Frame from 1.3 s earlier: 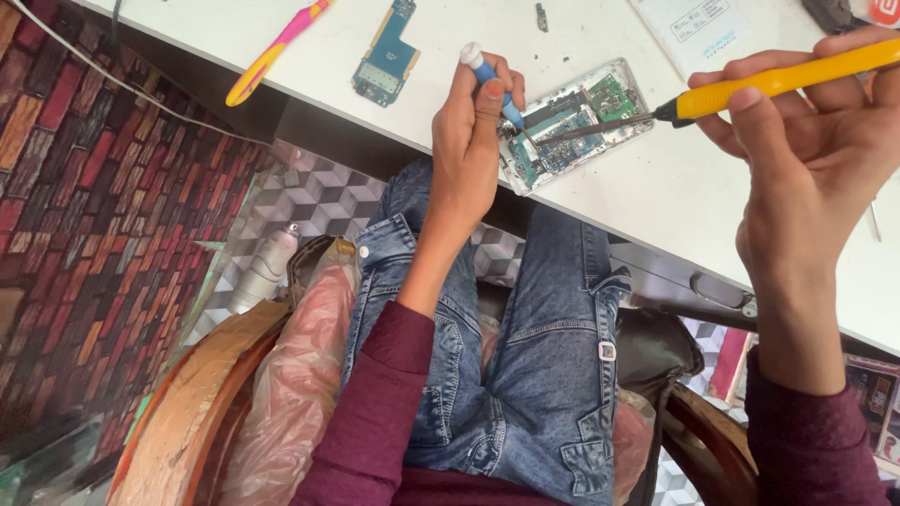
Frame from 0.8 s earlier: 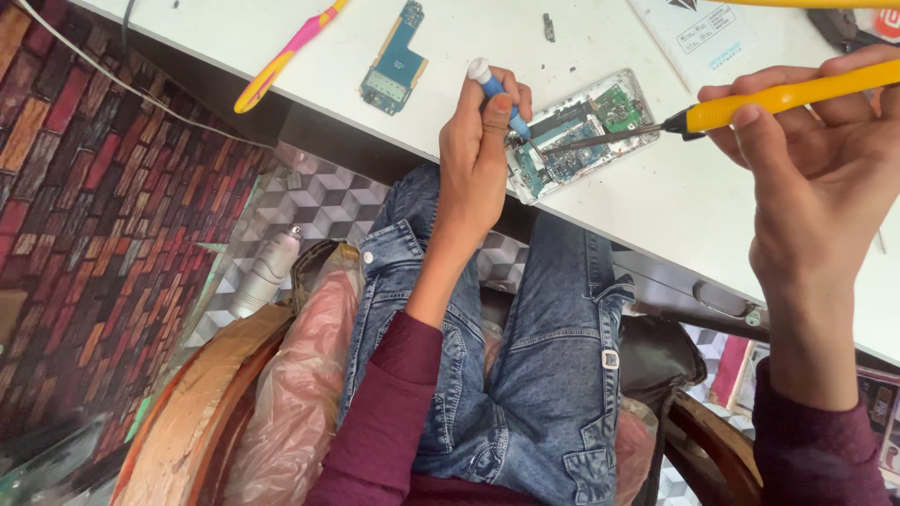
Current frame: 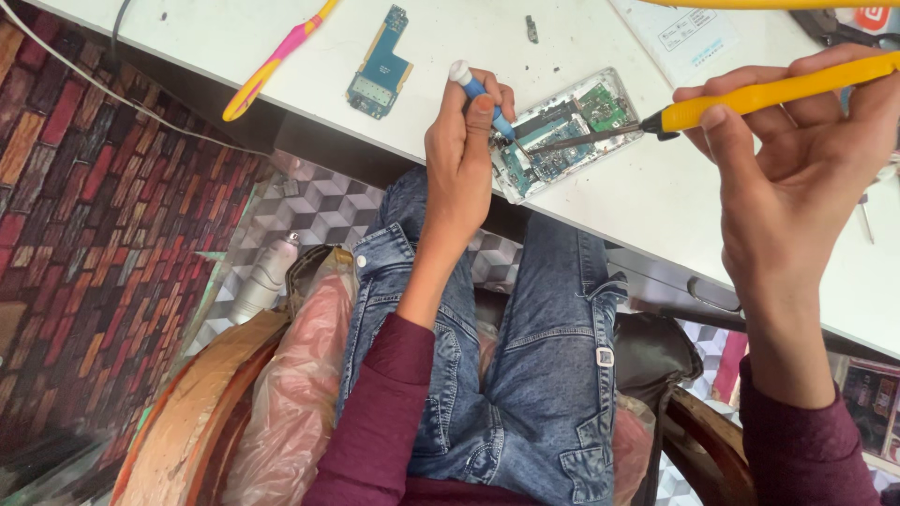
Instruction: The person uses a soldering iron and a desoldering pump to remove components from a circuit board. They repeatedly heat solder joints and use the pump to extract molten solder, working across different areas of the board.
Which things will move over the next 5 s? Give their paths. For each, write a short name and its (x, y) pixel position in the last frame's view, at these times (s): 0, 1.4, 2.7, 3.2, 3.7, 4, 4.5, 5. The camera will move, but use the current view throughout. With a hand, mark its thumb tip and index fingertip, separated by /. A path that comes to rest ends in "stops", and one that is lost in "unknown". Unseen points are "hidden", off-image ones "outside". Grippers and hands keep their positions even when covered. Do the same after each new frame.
right hand: (726, 127)/(795, 91) (714, 121)/(802, 85) (712, 123)/(796, 87) (708, 121)/(798, 85) (691, 127)/(776, 103) (715, 129)/(798, 99) (707, 128)/(787, 110) (704, 129)/(783, 109)

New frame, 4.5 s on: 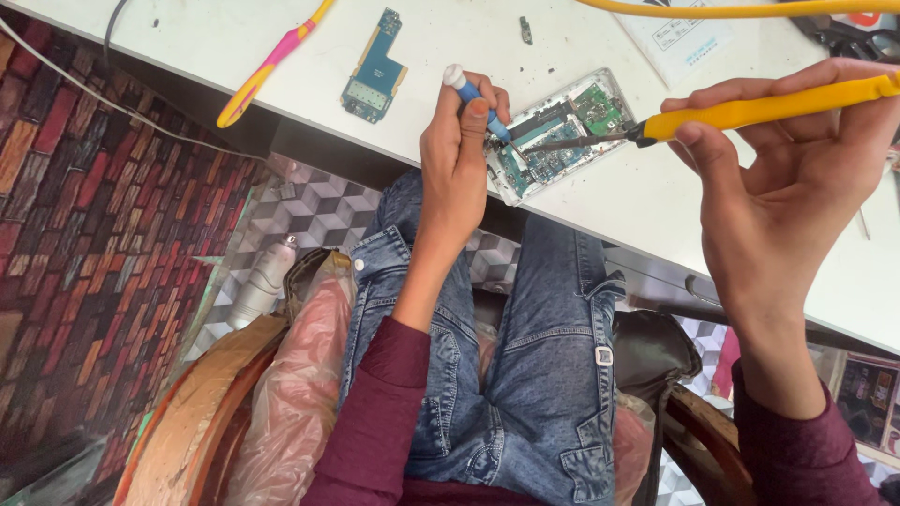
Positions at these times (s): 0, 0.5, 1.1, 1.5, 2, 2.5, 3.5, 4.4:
right hand: (700, 128)/(778, 109) (697, 129)/(774, 109) (706, 129)/(778, 111) (707, 141)/(776, 113) (709, 144)/(780, 113) (708, 129)/(788, 110) (703, 129)/(791, 101) (701, 129)/(792, 100)

